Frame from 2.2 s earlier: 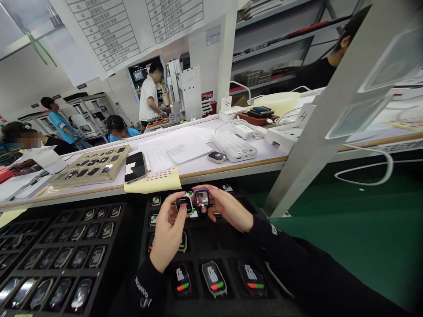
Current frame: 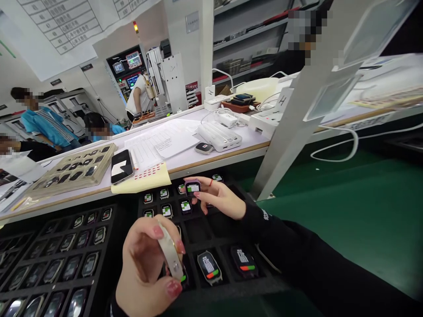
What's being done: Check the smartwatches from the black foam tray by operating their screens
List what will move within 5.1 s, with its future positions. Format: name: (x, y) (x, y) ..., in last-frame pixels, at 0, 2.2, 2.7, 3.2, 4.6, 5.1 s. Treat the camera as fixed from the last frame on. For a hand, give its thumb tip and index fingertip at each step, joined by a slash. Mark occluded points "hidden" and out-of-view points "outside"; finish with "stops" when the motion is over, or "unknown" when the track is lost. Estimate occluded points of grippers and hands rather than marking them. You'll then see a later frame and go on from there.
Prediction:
silver smartwatch: (171, 253) hidden hidden (166, 220) (190, 206) (191, 207)
dark purple smartwatch: (193, 188) (221, 227) stops
right hand: (194, 193)/(184, 180) (209, 203)/(218, 217) (209, 210)/(216, 218) (211, 210)/(215, 218) (188, 211)/(178, 196) (189, 218)/(180, 199)

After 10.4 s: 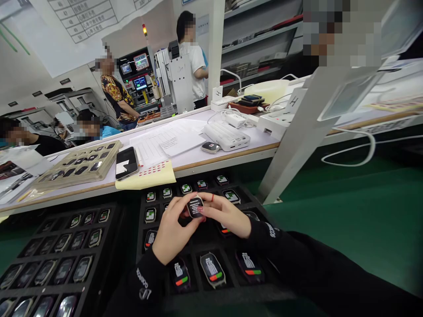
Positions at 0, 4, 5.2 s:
left hand: (199, 216)/(198, 193) (214, 234)/(224, 233) (214, 235)/(223, 235)

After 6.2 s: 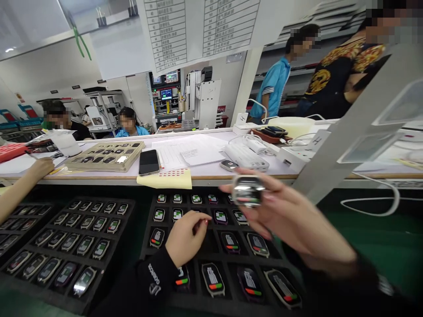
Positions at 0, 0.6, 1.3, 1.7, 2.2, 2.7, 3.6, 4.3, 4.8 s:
silver smartwatch: (248, 191) (209, 207) (213, 207) (215, 202) (215, 201) (213, 200) (212, 200) (213, 201) (207, 210)
left hand: (206, 221)/(213, 220) (194, 209)/(196, 201) (197, 209)/(201, 203) (198, 209)/(200, 202) (199, 210)/(202, 204) (198, 211)/(202, 205) (197, 210)/(202, 205) (197, 211)/(203, 206) (184, 202)/(186, 196)
right hand: (244, 198)/(229, 177) (209, 210)/(201, 198) (210, 206)/(204, 202) (221, 195)/(210, 195) (222, 195)/(210, 194) (215, 203)/(207, 192) (212, 208)/(205, 189) (214, 205)/(205, 193) (207, 212)/(201, 199)

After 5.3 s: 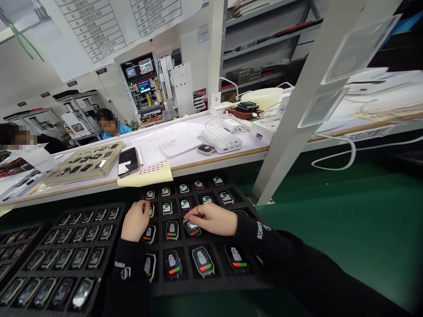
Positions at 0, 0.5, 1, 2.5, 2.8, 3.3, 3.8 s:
silver smartwatch: (151, 210) (150, 212) (149, 213) (163, 206) (170, 210) (175, 207) (174, 207)
silver smartwatch: (225, 197) (225, 197) (224, 198) (183, 192) (186, 197) (190, 201) (190, 203)
left hand: (148, 203)/(149, 204) (157, 203)/(150, 203) (152, 201)/(148, 203) (175, 207)/(168, 191) (171, 208)/(174, 200) stops
right hand: (187, 218)/(185, 224) (227, 191)/(224, 196) (223, 187)/(222, 191) (182, 194)/(184, 184) (189, 191)/(184, 188) (188, 205)/(185, 195) (190, 199)/(184, 196)

